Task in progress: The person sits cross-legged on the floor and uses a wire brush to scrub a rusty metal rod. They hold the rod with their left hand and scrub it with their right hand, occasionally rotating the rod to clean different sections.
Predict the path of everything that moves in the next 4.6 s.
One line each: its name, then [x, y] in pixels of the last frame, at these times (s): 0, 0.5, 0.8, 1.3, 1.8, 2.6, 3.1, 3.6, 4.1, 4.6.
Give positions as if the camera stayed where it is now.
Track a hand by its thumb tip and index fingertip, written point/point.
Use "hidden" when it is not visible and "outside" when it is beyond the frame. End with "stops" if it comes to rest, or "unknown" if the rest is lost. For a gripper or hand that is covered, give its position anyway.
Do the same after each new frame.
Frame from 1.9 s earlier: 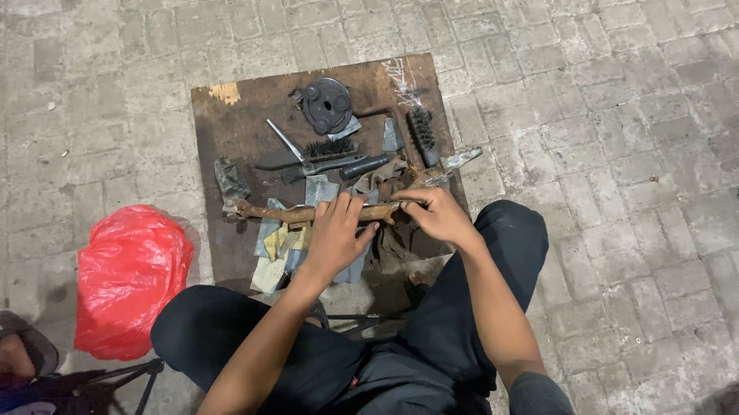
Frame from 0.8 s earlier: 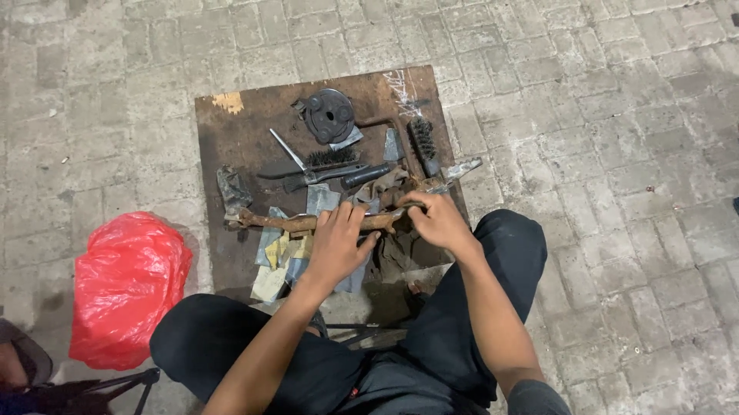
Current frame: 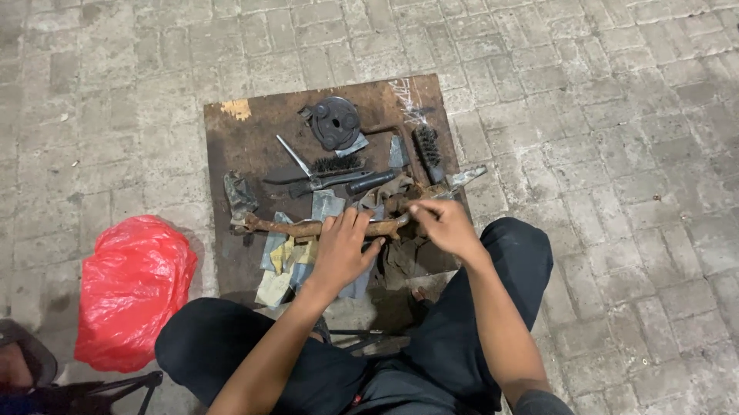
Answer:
small piece of sandpaper: [414, 210] [415, 206] [411, 206] [410, 215] [407, 217] [410, 207] [403, 215] [401, 219] [409, 204] [403, 213]
right hand: [421, 211]/[407, 206] [421, 210]/[416, 200] [418, 209]/[418, 203] [416, 213]/[407, 217] [410, 220]/[403, 218] [422, 206]/[414, 205] [412, 217]/[400, 214] [411, 218]/[398, 216] [417, 203]/[407, 199] [412, 214]/[402, 211]

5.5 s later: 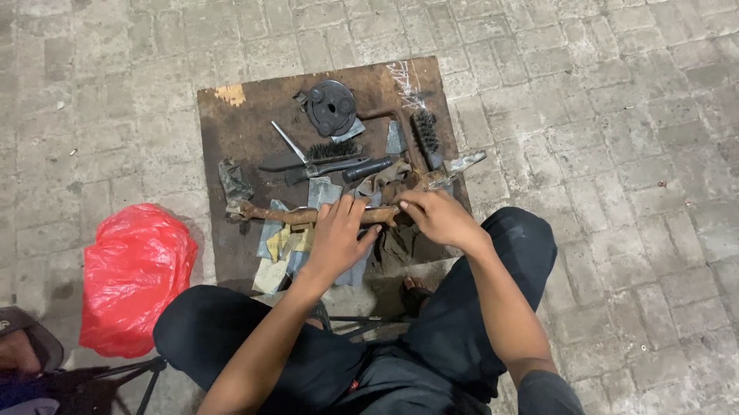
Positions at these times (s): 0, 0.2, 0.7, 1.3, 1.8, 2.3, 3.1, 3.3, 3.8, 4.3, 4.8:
small piece of sandpaper: [400, 203] [400, 202] [402, 200] [401, 202] [410, 193] [412, 189] [417, 190] [414, 199] [403, 197] [410, 190] [401, 199]
right hand: [409, 199]/[397, 203] [419, 198]/[411, 191] [409, 203]/[396, 200] [411, 198]/[395, 199] [418, 196]/[403, 189] [418, 199]/[406, 179] [418, 191]/[409, 187] [410, 201]/[402, 198] [409, 205]/[401, 201] [416, 194]/[408, 196] [408, 202]/[398, 205]

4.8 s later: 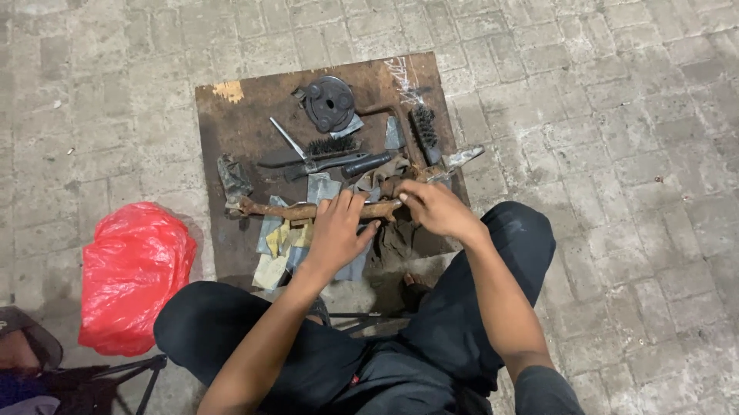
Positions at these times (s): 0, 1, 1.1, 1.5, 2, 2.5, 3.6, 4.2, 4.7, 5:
small piece of sandpaper: [400, 194] [400, 200] [403, 197] [415, 188] [405, 197] [417, 181] [411, 188] [402, 197] [405, 200] [411, 190]
right hand: [406, 196]/[397, 200] [404, 208]/[394, 194] [408, 206]/[399, 193] [417, 197]/[411, 180] [411, 204]/[401, 188] [422, 184]/[411, 182] [417, 190]/[401, 187] [405, 204]/[397, 194] [408, 212]/[400, 195] [413, 204]/[405, 182]

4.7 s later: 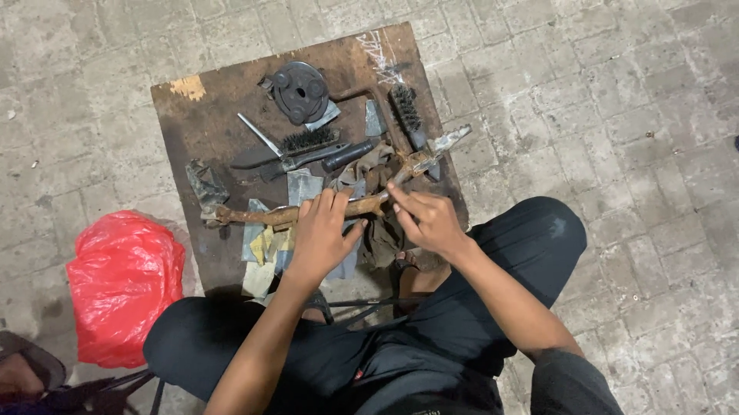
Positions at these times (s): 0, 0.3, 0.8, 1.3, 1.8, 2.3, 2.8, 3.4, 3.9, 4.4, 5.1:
small piece of sandpaper: [393, 191] [398, 181] [402, 176] [389, 192] [404, 169] [382, 197] [394, 184] [399, 181] [396, 180] [384, 194] [378, 196]
left hand: [362, 223]/[350, 196] [362, 223]/[347, 203] [361, 222]/[347, 201] [361, 222]/[350, 195] [363, 222]/[351, 192] [361, 223]/[351, 191] [369, 220]/[361, 204] [376, 256]/[369, 220] [391, 261]/[364, 217] [374, 257]/[372, 221] [342, 207]/[343, 199]
right hand: [397, 204]/[387, 186] [402, 195]/[391, 173] [403, 186]/[395, 171] [398, 200]/[384, 188] [413, 183]/[401, 165] [393, 211]/[378, 195] [403, 201]/[391, 181] [410, 198]/[399, 177] [408, 196]/[394, 175] [399, 206]/[383, 189] [386, 211]/[372, 190]

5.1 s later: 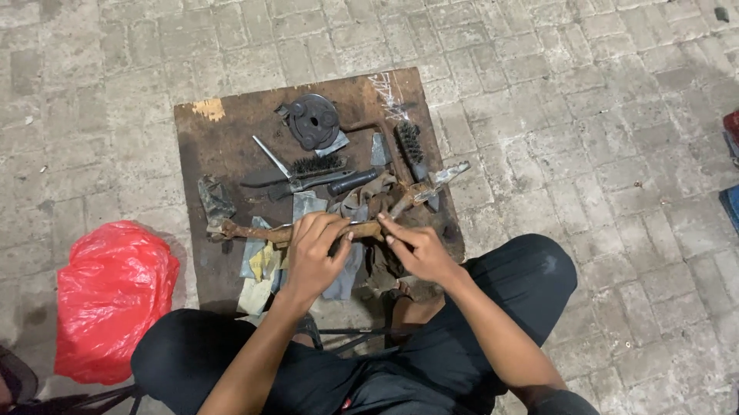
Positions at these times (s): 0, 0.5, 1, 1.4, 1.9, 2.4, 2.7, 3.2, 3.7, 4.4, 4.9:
small piece of sandpaper: [383, 221] [401, 203] [387, 217] [391, 215] [409, 201] [395, 215] [396, 210] [394, 217] [392, 211] [399, 202] [389, 219]
left hand: [350, 230]/[351, 222] [350, 229]/[351, 221] [347, 223]/[352, 221] [346, 223]/[353, 223] [355, 224]/[355, 225] [366, 227]/[352, 229] [365, 227]/[351, 231] [337, 224]/[345, 216] [260, 237]/[288, 216] [371, 222]/[369, 199] [373, 233]/[370, 216]
right hand: [391, 236]/[378, 216] [410, 217]/[398, 194] [396, 230]/[384, 208] [399, 228]/[386, 208] [421, 216]/[406, 194] [408, 226]/[392, 213] [411, 222]/[391, 204] [409, 223]/[391, 213] [407, 220]/[391, 206] [407, 215]/[397, 191] [400, 226]/[388, 213]

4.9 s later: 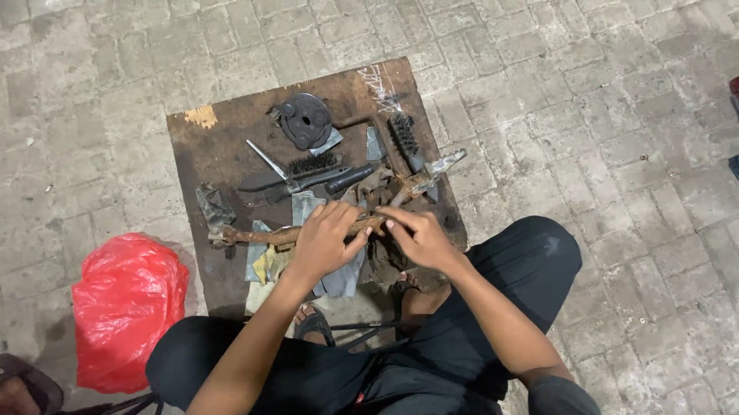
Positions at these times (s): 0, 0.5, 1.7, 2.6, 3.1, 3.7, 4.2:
small piece of sandpaper: [381, 214] [394, 202] [396, 196] [386, 209] [395, 196] [384, 209] [394, 197]
right hand: [393, 221]/[379, 209] [396, 207]/[387, 197] [403, 206]/[392, 191] [398, 215]/[385, 208] [405, 202]/[394, 192] [395, 207]/[379, 201] [402, 205]/[386, 193]

